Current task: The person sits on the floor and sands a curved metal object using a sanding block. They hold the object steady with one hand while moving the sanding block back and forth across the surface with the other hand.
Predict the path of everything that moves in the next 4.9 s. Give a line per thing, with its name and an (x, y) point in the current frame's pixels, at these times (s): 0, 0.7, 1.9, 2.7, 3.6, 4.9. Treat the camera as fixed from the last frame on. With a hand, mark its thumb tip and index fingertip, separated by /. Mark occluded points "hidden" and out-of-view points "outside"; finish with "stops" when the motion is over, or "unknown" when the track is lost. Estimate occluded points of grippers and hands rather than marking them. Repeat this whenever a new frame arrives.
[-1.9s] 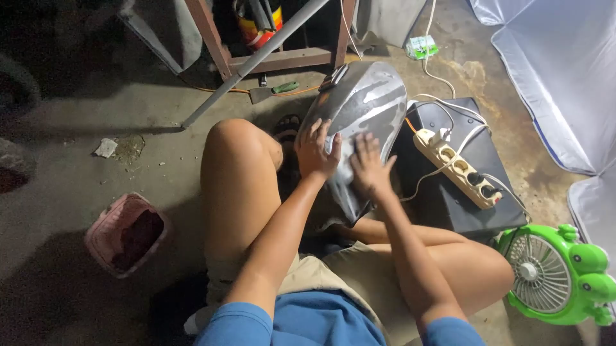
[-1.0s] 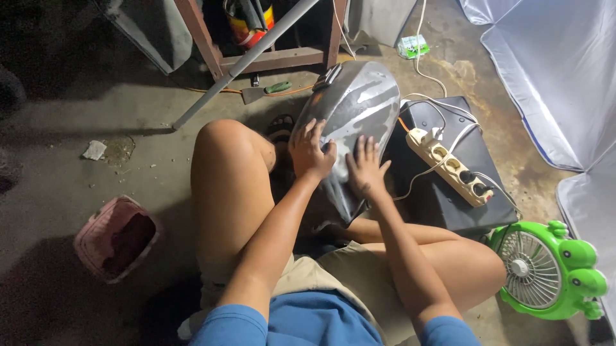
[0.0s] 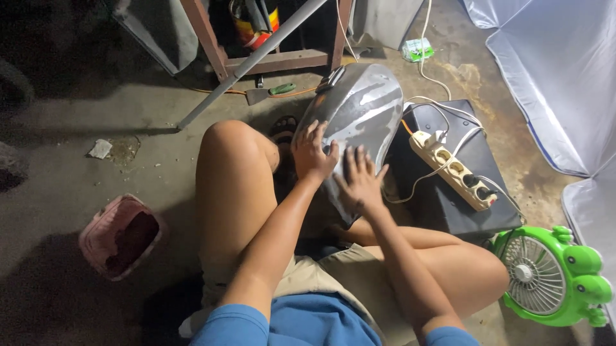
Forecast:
dark brown sanding block: (355, 161) (349, 165) (361, 155) (362, 153) (366, 151) (342, 162)
right hand: (334, 177)/(349, 148) (327, 183)/(342, 153) (345, 164)/(357, 141) (345, 160)/(358, 138) (347, 154)/(363, 136) (319, 181)/(331, 152)

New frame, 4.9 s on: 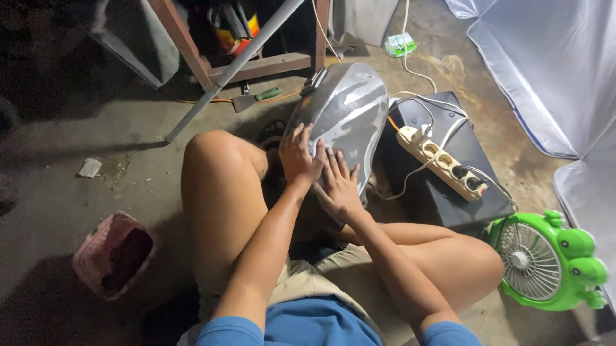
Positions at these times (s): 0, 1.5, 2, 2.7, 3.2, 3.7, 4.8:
dark brown sanding block: (334, 164) (341, 161) (339, 163) (343, 164) (351, 159) (358, 149) (353, 157)
right hand: (312, 185)/(322, 155) (319, 175)/(335, 147) (319, 178)/(333, 149) (326, 175)/(335, 153) (333, 163)/(347, 145) (342, 149)/(357, 133) (335, 162)/(349, 142)

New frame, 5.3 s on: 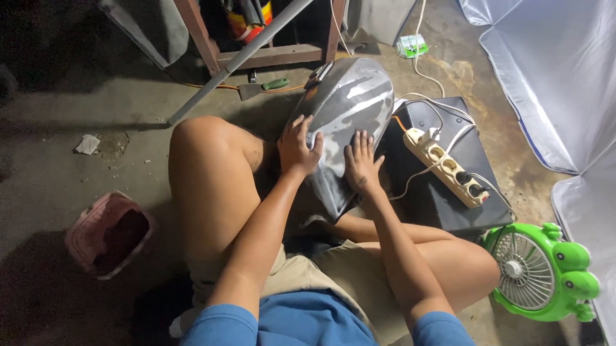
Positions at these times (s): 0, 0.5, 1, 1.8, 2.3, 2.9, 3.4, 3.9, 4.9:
dark brown sanding block: (359, 148) (357, 154) (347, 166) (327, 185) (386, 148) (351, 151) (386, 173) (398, 165) (361, 147)
left hand: (321, 137)/(313, 118) (316, 132)/(306, 115) (316, 133)/(306, 115) (313, 123)/(308, 108) (338, 133)/(332, 117) (341, 143)/(333, 123) (330, 132)/(322, 114) (330, 130)/(323, 110) (353, 145)/(344, 131)
right hand: (345, 151)/(355, 132) (335, 165)/(349, 142) (325, 178)/(340, 154) (318, 220)/(316, 180) (402, 158)/(407, 149) (361, 167)/(366, 161) (385, 165)/(385, 164) (398, 161)/(396, 154) (381, 157)/(382, 154)

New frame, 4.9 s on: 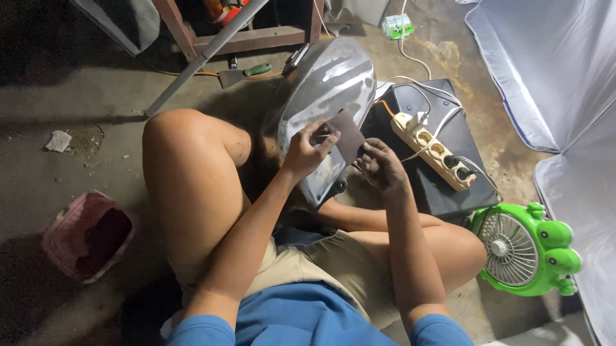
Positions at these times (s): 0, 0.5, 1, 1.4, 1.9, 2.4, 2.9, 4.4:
dark brown sanding block: (345, 136) (347, 135) (332, 137) (343, 132) (307, 147) (313, 161) (307, 151) (293, 124)
left hand: (336, 133)/(326, 119) (331, 125)/(326, 114) (328, 131)/(318, 123) (328, 133)/(317, 105) (347, 165)/(324, 133) (352, 188)/(326, 149) (346, 175)/(320, 139) (334, 150)/(306, 117)
right hand: (365, 145)/(367, 141) (353, 155)/(351, 148) (355, 151)/(355, 157) (346, 154)/(348, 142) (339, 183)/(338, 171) (356, 144)/(359, 140) (360, 136)/(358, 140) (347, 141)/(358, 140)

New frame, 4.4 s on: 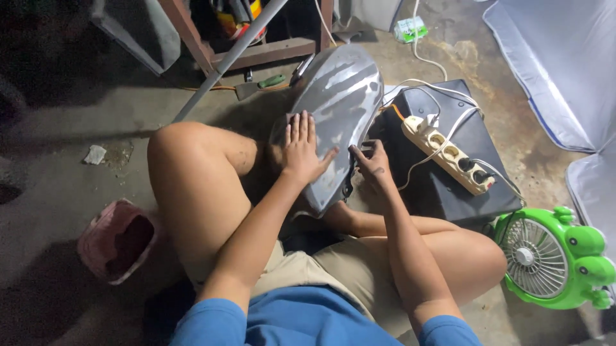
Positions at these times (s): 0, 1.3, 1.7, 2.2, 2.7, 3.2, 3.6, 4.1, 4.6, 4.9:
dark brown sanding block: (298, 127) (293, 130) (295, 133) (313, 143) (326, 161) (319, 152) (320, 154) (320, 150) (330, 150) (328, 157)
left hand: (339, 151)/(312, 120) (338, 156)/(310, 123) (339, 160)/(312, 127) (349, 174)/(325, 137) (361, 192)/(341, 153) (355, 183)/(333, 143) (357, 188)/(335, 149) (355, 186)/(334, 144) (362, 187)/(345, 148) (363, 193)/(344, 153)
right hand: (353, 142)/(366, 141) (352, 143)/(363, 142) (353, 142)/(364, 142) (355, 142)/(366, 142) (357, 141)/(369, 141) (355, 142)/(366, 142) (369, 131)/(365, 140) (375, 127)/(368, 131) (363, 134)/(364, 139) (359, 149)/(365, 139)

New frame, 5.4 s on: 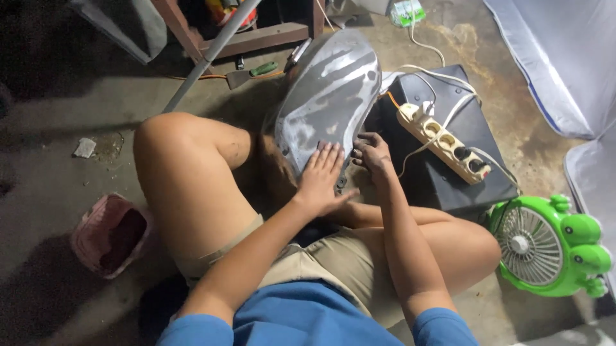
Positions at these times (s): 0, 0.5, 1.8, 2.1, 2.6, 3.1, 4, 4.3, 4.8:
dark brown sanding block: (326, 156) (324, 143) (327, 147) (324, 157) (324, 152) (320, 140) (322, 139) (318, 135) (297, 131)
left hand: (359, 191)/(342, 151) (357, 178)/(340, 141) (360, 185)/(341, 144) (360, 191)/(341, 151) (358, 186)/(339, 147) (354, 176)/(334, 137) (361, 176)/(337, 136) (355, 169)/(333, 133) (340, 163)/(311, 125)

